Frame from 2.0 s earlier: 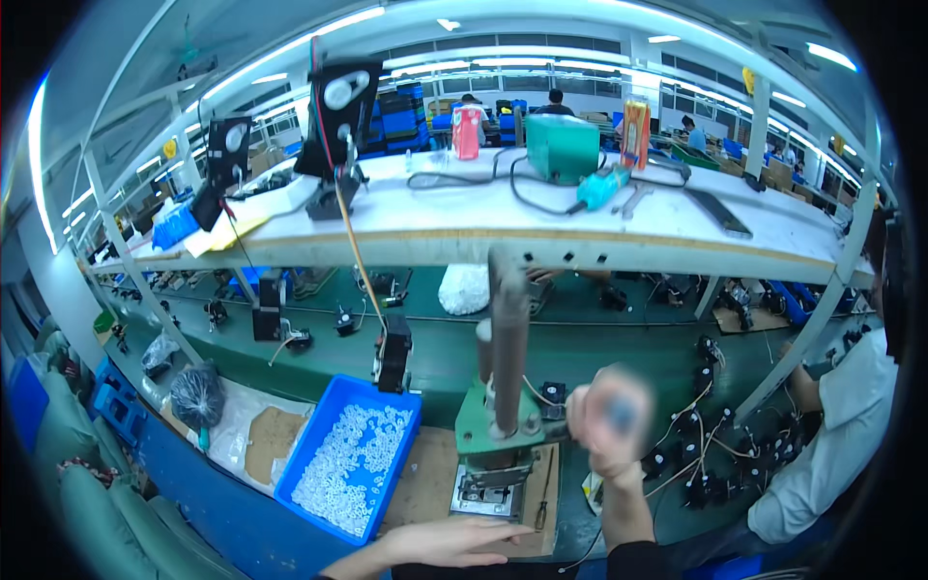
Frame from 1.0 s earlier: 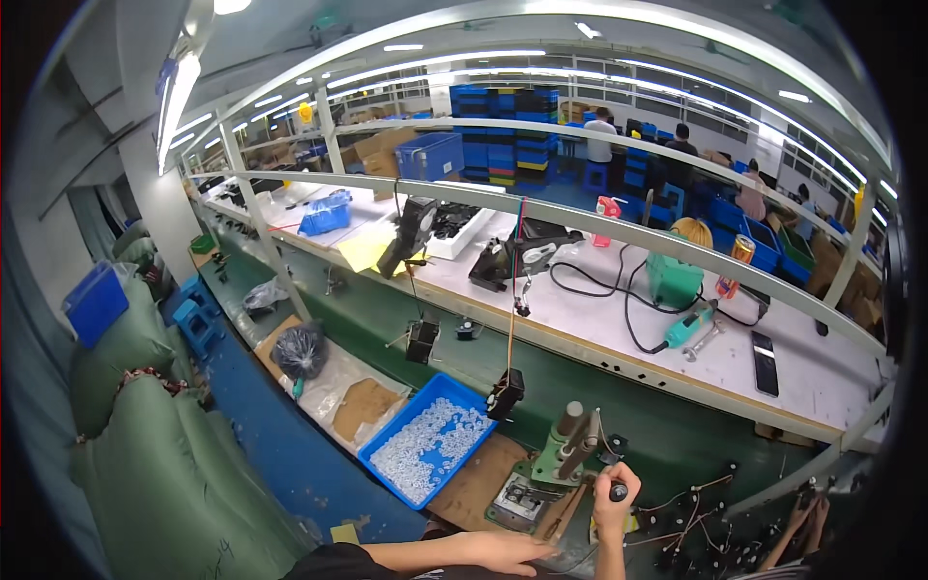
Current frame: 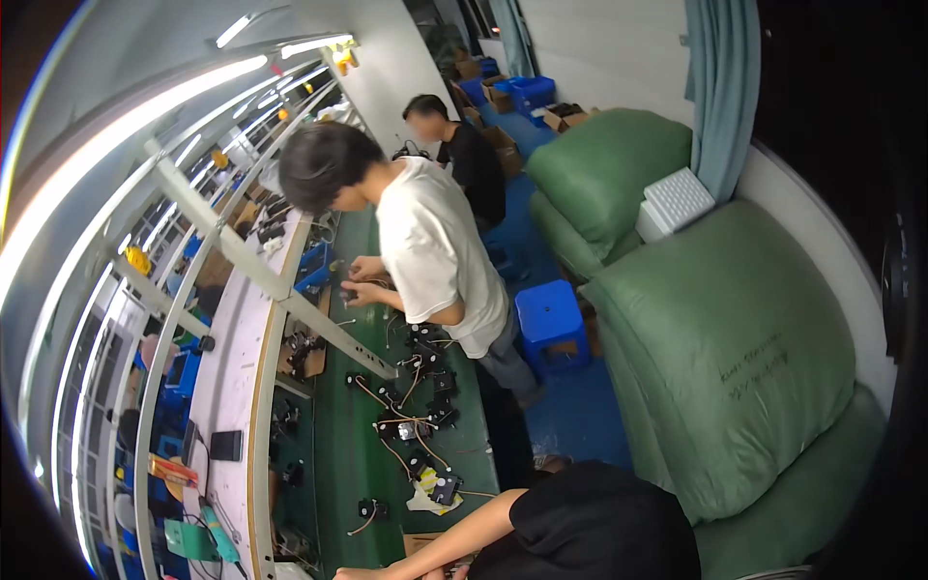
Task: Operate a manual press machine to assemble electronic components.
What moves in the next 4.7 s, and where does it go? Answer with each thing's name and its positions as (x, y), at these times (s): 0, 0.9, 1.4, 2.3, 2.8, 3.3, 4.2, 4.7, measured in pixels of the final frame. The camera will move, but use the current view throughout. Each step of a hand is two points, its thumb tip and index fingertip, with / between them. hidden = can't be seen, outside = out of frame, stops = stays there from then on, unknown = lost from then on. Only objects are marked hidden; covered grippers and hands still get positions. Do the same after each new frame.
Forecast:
press lever with black grip: hidden hidden hidden outside (398, 579) (393, 579) outside (365, 551)
left hand: (465, 562)/(451, 547) (379, 481)/(388, 465) (389, 473)/(401, 458) (398, 481)/(409, 466) (465, 553)/(474, 541) outside outside outside
right hand: outside outside outside outside outside outside/(388, 575) outside (357, 548)/(344, 555)

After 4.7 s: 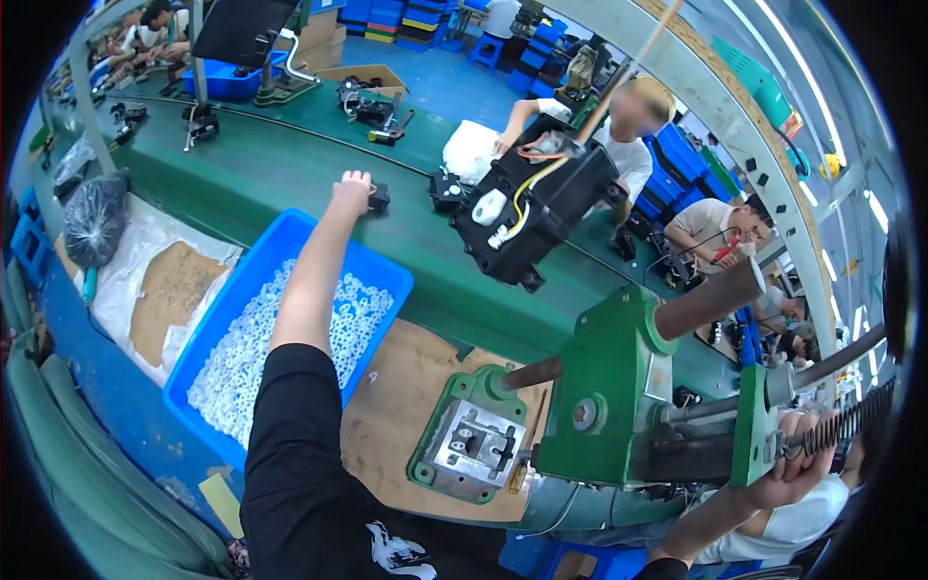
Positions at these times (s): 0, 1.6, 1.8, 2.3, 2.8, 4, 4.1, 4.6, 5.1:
press lever with black grip: (798, 447) (791, 437) (777, 429) (775, 457) (763, 454) (793, 453) (791, 446) (794, 428) (745, 539)
black electronic module with orange wire: (374, 199) (505, 440) (554, 480) (622, 502) (707, 519) (642, 531) (629, 525) (580, 519) (529, 517)
left hand: (364, 206)/(366, 178) (439, 418)/(451, 369) (443, 451)/(459, 409) (471, 451)/(486, 413) (251, 406)/(253, 390) (494, 443)/(499, 429) (494, 440)/(499, 424) (500, 444)/(505, 428) (502, 455)/(510, 424)
right hand: (827, 452)/(819, 415) (834, 418)/(810, 435) (836, 412)/(809, 426) (838, 435)/(800, 443) (832, 418)/(792, 432) (839, 420)/(799, 443) (840, 417)/(799, 441) (834, 416)/(806, 417) (803, 534)/(750, 559)

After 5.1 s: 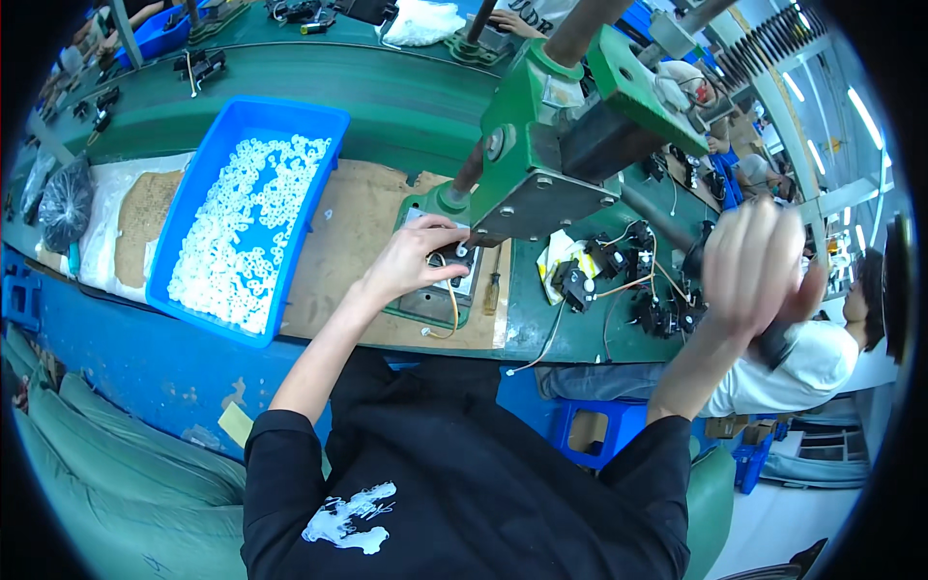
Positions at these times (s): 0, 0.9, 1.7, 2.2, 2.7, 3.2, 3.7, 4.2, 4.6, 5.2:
press lever with black grip: (747, 290) (698, 331) (638, 371) (627, 373) (614, 367) (586, 377) (773, 120) (776, 165) (799, 130) (773, 102)
black electronic module with orange wire: (451, 257) (429, 243) (438, 247) (437, 254) (439, 250) (440, 258) (450, 256) (455, 261) (462, 212) (470, 145)
small white plastic cam: (461, 251) (430, 233) hidden hidden hidden hidden (454, 247) (486, 254) hidden hidden
left hand: (461, 267)/(463, 233) (468, 256)/(471, 223) (468, 257)/(471, 222) (469, 263)/(470, 228) (466, 260)/(470, 223) (471, 280)/(473, 235) (450, 267)/(460, 228) (438, 277)/(448, 242) (398, 168)/(392, 141) (418, 193)/(405, 168)
right hand: (826, 283)/(764, 327) (655, 376)/(699, 369) (584, 411)/(628, 401) (568, 414)/(619, 406) (562, 407)/(617, 394) (530, 405)/(581, 402) unknown

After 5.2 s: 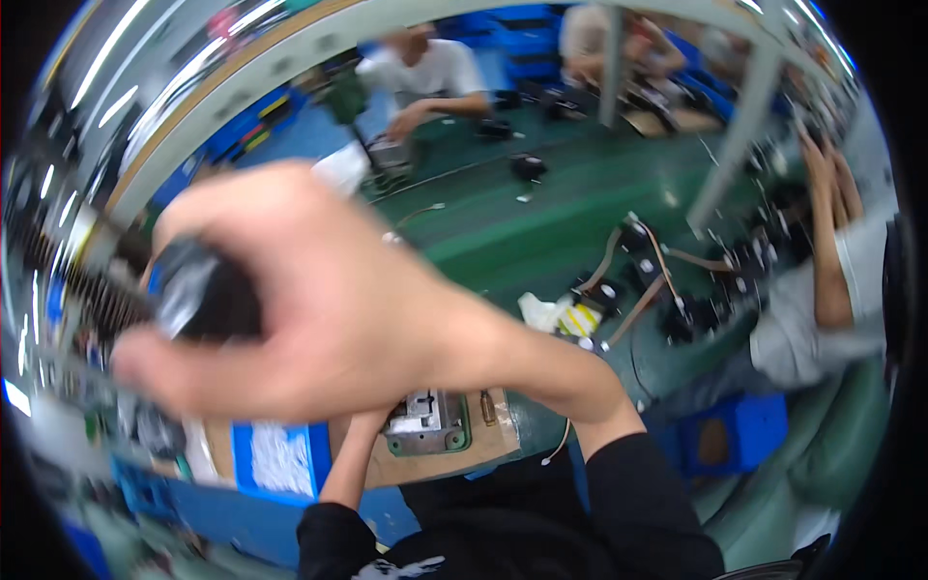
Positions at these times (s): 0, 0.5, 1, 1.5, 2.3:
press lever with black grip: (210, 290) (355, 290) (461, 229) (540, 174) (476, 248)
black electronic module with orange wire: (367, 325) (350, 277) stops
black electronic module: (218, 321) (218, 321) (218, 321) (292, 262) (309, 292)
left hand: (394, 349)/(378, 332) (419, 353)/(405, 339) (363, 311)/(362, 300) (319, 262)/(308, 242) (360, 296)/(353, 252)
right hand: (164, 370)/(187, 300) (286, 182)/(360, 223) (459, 171)/(497, 176) (600, 270)/(591, 224) (530, 336)/(508, 227)

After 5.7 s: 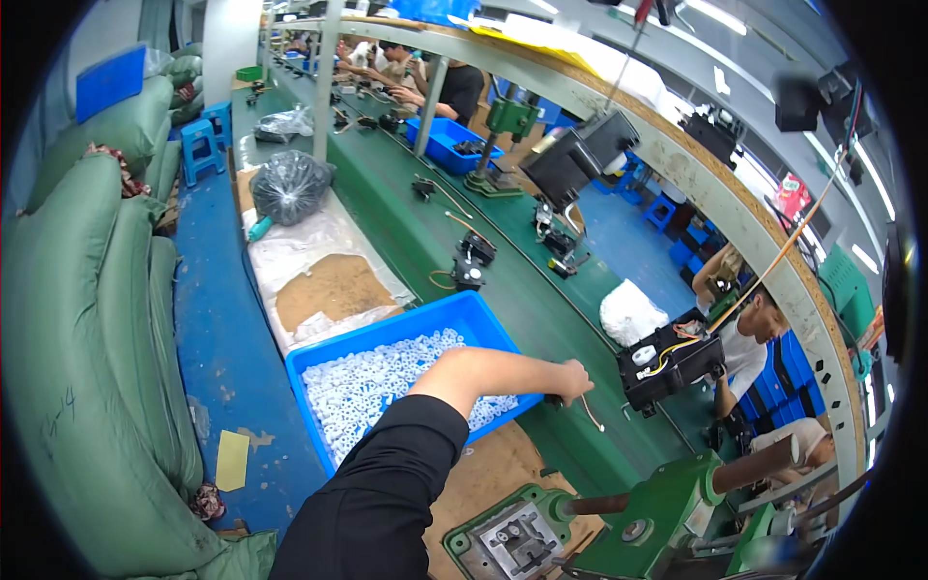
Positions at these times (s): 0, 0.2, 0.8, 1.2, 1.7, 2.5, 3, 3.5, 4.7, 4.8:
press lever with black grip: hidden hidden (788, 562) hidden hidden hidden hidden (780, 576) hidden outside
black electronic module with orange wire: (560, 396) (561, 395) (571, 384) (551, 512) (534, 543) (543, 547) (538, 553) (522, 540) (508, 533) (508, 530)
left hand: (564, 403)/(576, 390) (555, 408)/(586, 400) (562, 403)/(575, 375) (526, 516)/(568, 495) (511, 548)/(558, 529) (516, 558)/(562, 539) (519, 565)/(559, 543) (505, 554)/(546, 532) (498, 554)/(534, 532) (503, 547)/(538, 524)

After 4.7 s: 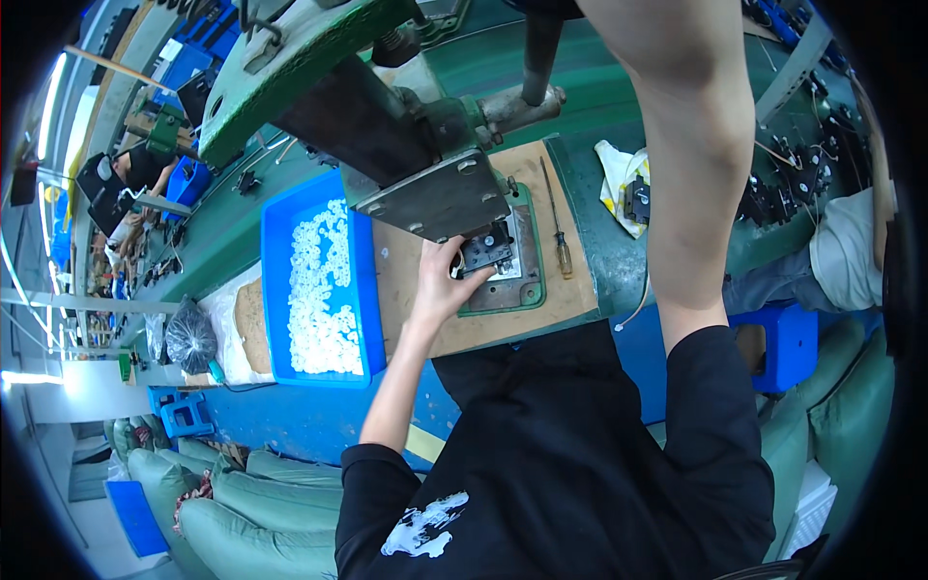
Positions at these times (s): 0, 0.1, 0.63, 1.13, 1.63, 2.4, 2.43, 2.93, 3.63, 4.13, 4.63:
press lever with black grip: (558, 6) (524, 1) outside outside outside outside outside outside (641, 373) (655, 426) hidden
black electronic module with orange wire: (486, 248) (480, 247) (490, 241) (490, 241) (490, 241) (490, 241) (490, 241) (500, 241) (500, 238) (533, 234) (440, 111)
small white plastic cam: hidden hidden hidden hidden (340, 324) hidden hidden hidden (485, 239) (512, 233) (432, 101)
left hand: (491, 273)/(477, 228) (482, 265)/(463, 223) (426, 267)/(408, 234) (366, 339)/(360, 333) (348, 332)/(347, 326) (472, 241)/(470, 228) (477, 243)/(473, 229) (491, 239)/(486, 223) (494, 261)/(473, 204) (513, 260)/(497, 207) (428, 110)/(412, 110)

